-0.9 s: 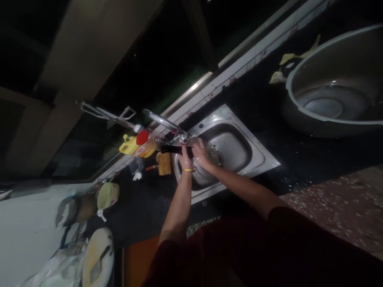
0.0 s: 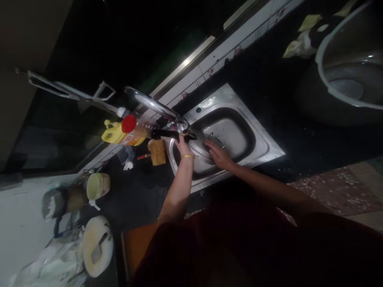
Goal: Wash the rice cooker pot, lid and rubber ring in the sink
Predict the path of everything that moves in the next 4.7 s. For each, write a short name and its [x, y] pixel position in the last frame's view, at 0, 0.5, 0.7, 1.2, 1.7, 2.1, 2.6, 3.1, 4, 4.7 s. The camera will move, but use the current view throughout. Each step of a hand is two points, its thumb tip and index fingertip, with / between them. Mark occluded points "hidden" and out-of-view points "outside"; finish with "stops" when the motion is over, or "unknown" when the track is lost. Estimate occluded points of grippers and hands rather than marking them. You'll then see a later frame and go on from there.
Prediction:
round metal cooker lid with black handle: [202, 147] [211, 139] [209, 140] [204, 141] [202, 145] [203, 147] [205, 147] [204, 146] [205, 144] [216, 140]
right hand: [206, 149]/[198, 143] [224, 137]/[220, 127] [220, 137]/[216, 128] [204, 122]/[200, 120] [201, 127]/[199, 122] [195, 125]/[197, 127] unknown

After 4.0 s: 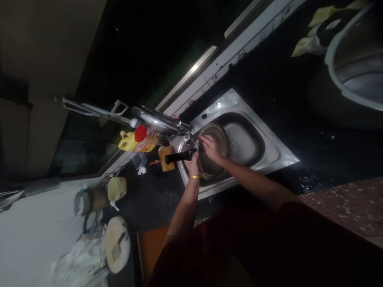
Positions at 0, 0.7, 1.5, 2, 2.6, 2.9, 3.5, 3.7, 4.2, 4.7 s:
round metal cooker lid with black handle: [212, 151] [222, 146] [223, 146] [225, 145] [225, 145] [223, 145] [222, 147] stops
left hand: [197, 151]/[193, 149] [201, 147]/[198, 145] [201, 144]/[197, 141] [202, 144]/[198, 141] [201, 145]/[198, 144] [202, 146]/[197, 143] [201, 145]/[196, 143] [202, 146]/[197, 144] [200, 147]/[196, 144] [198, 149]/[194, 146]
right hand: [202, 142]/[196, 137] [206, 132]/[208, 134] [201, 132]/[198, 134] [207, 136]/[202, 136] [212, 141]/[209, 141] [210, 124]/[207, 127] [209, 119]/[208, 123] [206, 120]/[206, 124] [212, 140]/[210, 144] [209, 130]/[207, 131]

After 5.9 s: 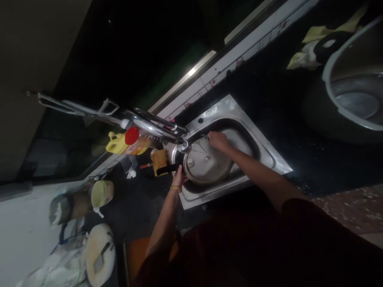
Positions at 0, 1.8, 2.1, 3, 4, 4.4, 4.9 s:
round metal cooker lid with black handle: [207, 159] [217, 158] [216, 156] [219, 155] [222, 153] [223, 152] [219, 154]
left hand: [185, 166]/[187, 172] [194, 153]/[198, 148] [193, 152]/[196, 147] [196, 149]/[199, 145] stops
right hand: [208, 136]/[209, 138] [198, 149]/[194, 147] unknown

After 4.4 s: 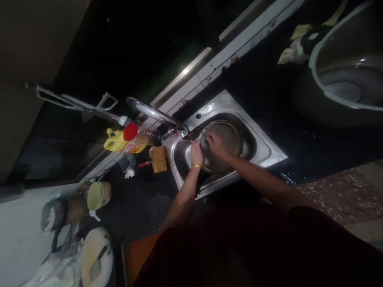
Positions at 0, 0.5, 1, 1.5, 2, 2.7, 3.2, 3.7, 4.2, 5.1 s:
round metal cooker lid with black handle: [220, 146] [217, 148] [216, 147] [221, 146] [216, 149] [216, 149] [216, 152] [220, 148] [219, 150] [208, 153]
left hand: [196, 143]/[199, 140] [195, 143]/[198, 140] [193, 144]/[197, 141] [196, 143]/[199, 140] [193, 147]/[195, 143] [193, 146]/[196, 143] [193, 147]/[194, 143] [194, 146]/[198, 143] [198, 145]/[199, 143] [189, 149]/[189, 144]
right hand: [205, 142]/[202, 143] [200, 142]/[198, 145] [201, 147]/[199, 150] [203, 143]/[201, 145] [199, 147]/[197, 149] [198, 145]/[196, 148] [202, 148]/[200, 152] [202, 142]/[199, 143] [204, 143]/[201, 143] [222, 120]/[219, 121]

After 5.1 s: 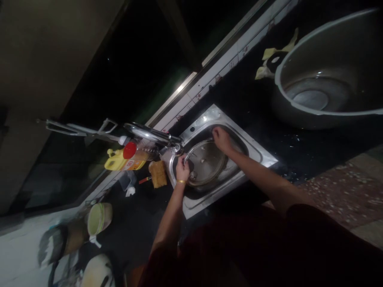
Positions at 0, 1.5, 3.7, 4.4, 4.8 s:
round metal cooker lid with black handle: [205, 163] [199, 157] [198, 168] [199, 169] [193, 167]
left hand: [187, 161]/[186, 155] [195, 162]/[193, 153] unknown
right hand: [214, 130]/[211, 131] [196, 146]/[193, 148] [198, 145]/[194, 145] [198, 145]/[195, 144] [200, 149]/[197, 149]

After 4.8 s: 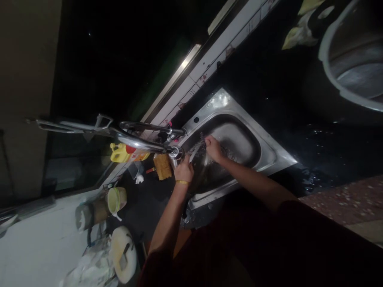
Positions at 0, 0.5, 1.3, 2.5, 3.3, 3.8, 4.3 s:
round metal cooker lid with black handle: [196, 162] [198, 160] [196, 166] [203, 163] [211, 160] [202, 160] [195, 159]
left hand: [190, 163]/[188, 154] [186, 159]/[183, 152] [184, 158]/[181, 154] [177, 154]/[177, 153] [224, 154]/[224, 150] [207, 161]/[207, 156] [196, 154]/[197, 153]
right hand: [205, 142]/[201, 142] [197, 142]/[193, 139] [199, 141]/[194, 139] [214, 135]/[213, 135] [224, 136]/[223, 137] [205, 143]/[202, 139] [193, 137]/[191, 137]

